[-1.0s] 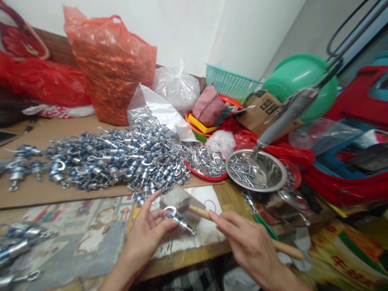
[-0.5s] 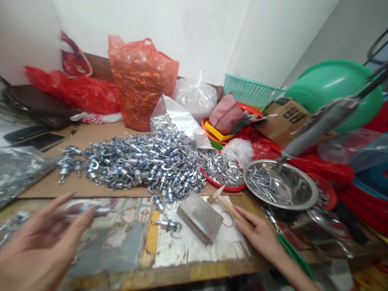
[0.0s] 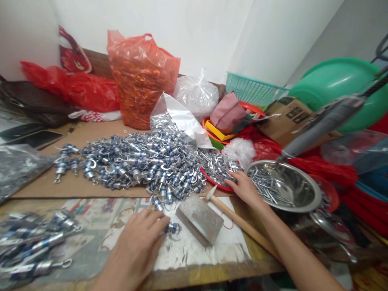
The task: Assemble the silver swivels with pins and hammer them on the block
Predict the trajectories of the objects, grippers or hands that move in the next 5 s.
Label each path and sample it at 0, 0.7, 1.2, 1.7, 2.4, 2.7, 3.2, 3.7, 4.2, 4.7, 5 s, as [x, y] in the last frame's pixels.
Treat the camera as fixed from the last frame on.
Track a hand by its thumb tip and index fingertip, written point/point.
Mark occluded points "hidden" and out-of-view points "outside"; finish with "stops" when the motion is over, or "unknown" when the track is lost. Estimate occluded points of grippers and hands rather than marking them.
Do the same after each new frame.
silver and blue swivel hook: [169, 228] [193, 222] [189, 224] [193, 227] [199, 227] [193, 231] [195, 236] [194, 234] [197, 235] [199, 239] [197, 246]
left hand: [158, 228]/[167, 220] [196, 223]/[194, 213] [194, 224]/[182, 193] [197, 225]/[196, 205] [197, 229]/[201, 226] [196, 227]/[194, 218] [201, 226]/[183, 200] [199, 228]/[178, 198] [197, 232]/[184, 203] [194, 237]/[199, 232] [197, 236]/[204, 237]
right hand: [225, 180]/[224, 174] [230, 173]/[226, 174] [199, 220]/[198, 215] [201, 220]/[210, 210] [216, 244]/[201, 237] [203, 246]/[200, 237] [228, 181]/[223, 177] [228, 177]/[222, 174] [208, 212]/[202, 207] [211, 243]/[214, 244] [211, 245]/[218, 242]

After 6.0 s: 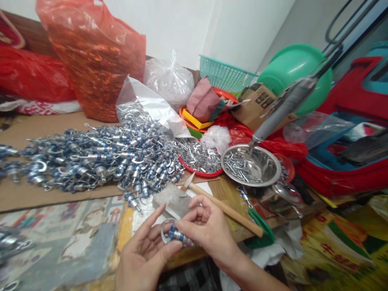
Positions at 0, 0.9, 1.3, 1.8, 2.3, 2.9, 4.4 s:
wooden-handled hammer: [222, 207] [222, 207] [222, 207] [222, 207] [225, 215] [222, 210] [215, 208]
silver and blue swivel hook: [176, 234] [174, 224] [172, 223] [174, 223] [175, 224] [175, 222] hidden
left hand: [182, 240]/[164, 209] [175, 219]/[152, 192] [175, 219]/[153, 192] [175, 220]/[152, 193] [175, 220]/[152, 192] [175, 219]/[170, 207] [169, 226]/[174, 223]
right hand: [175, 226]/[188, 211] [184, 194]/[179, 196] [177, 212]/[173, 218] [190, 195]/[183, 191] [217, 214]/[208, 195] [213, 214]/[208, 197] [180, 233]/[181, 212]

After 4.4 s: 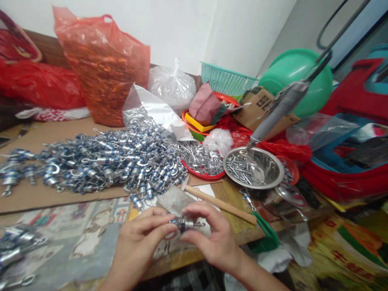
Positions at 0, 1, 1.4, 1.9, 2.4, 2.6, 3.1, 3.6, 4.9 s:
silver and blue swivel hook: [184, 224] [177, 223] [178, 224] [171, 230] [174, 234] [174, 234] [176, 229] [171, 232] [175, 226]
left hand: [173, 226]/[178, 223] [170, 228]/[173, 212] [169, 221]/[171, 218] [162, 225]/[164, 226] [165, 228]/[166, 229] [165, 228]/[167, 228] [169, 232]/[171, 221] [168, 236]/[171, 220] [172, 221]/[158, 199]
right hand: [184, 232]/[184, 211] [186, 211]/[176, 217] [192, 191]/[187, 189] [193, 199]/[184, 195] [195, 202]/[181, 196] [195, 204]/[183, 201] [194, 201]/[190, 203] [176, 229]/[182, 216] [189, 199]/[185, 199]

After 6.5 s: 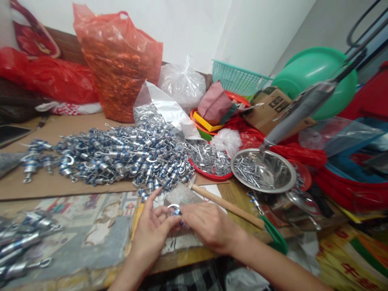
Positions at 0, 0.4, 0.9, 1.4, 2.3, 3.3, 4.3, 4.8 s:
wooden-handled hammer: [227, 205] [227, 205] [245, 201] [237, 220] [229, 206] stops
left hand: [181, 212]/[161, 188] [180, 213]/[161, 189] [181, 213]/[161, 189] [182, 213]/[160, 188] [182, 217]/[186, 214] [178, 225]/[180, 229] [187, 214]/[172, 193] [183, 214]/[170, 191]
right hand: [185, 222]/[178, 225] [205, 204]/[194, 196] [227, 204]/[219, 184] [220, 214]/[210, 195] [211, 166]/[208, 167] [196, 239]/[186, 234] [207, 164]/[207, 162] [209, 175]/[206, 178]

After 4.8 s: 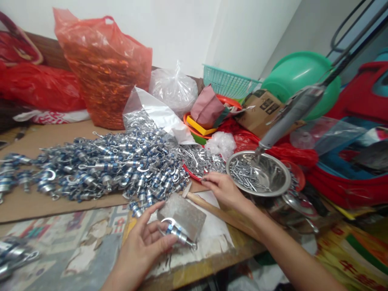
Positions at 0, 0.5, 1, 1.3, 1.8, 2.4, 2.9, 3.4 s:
wooden-handled hammer: [221, 214] [221, 214] [221, 214] [221, 214] [221, 214] [221, 214] [225, 221] [242, 228]
silver and blue swivel hook: [178, 233] [171, 228] [177, 234] [177, 234] [178, 234] [173, 231] [178, 234] [177, 233]
left hand: [176, 230]/[164, 203] [178, 232]/[176, 212] [176, 231]/[166, 204] [176, 231]/[160, 200] [177, 231]/[159, 201] [176, 231]/[160, 202] [176, 232]/[159, 203] [175, 232]/[157, 203]
right hand: [204, 182]/[201, 185] [175, 224]/[181, 225] [176, 218]/[170, 218] [174, 216]/[165, 210] [187, 218]/[183, 221] [180, 241]/[178, 243] [205, 206]/[199, 199] [225, 225]/[211, 204]

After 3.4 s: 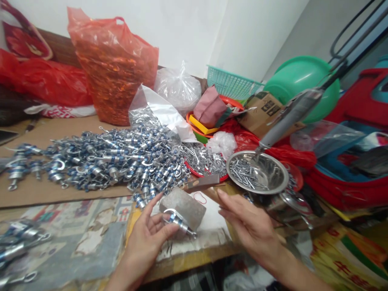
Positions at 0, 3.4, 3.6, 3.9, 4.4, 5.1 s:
wooden-handled hammer: [241, 215] [225, 214] stops
silver and blue swivel hook: hidden hidden hidden [141, 204] [143, 222] [144, 222]

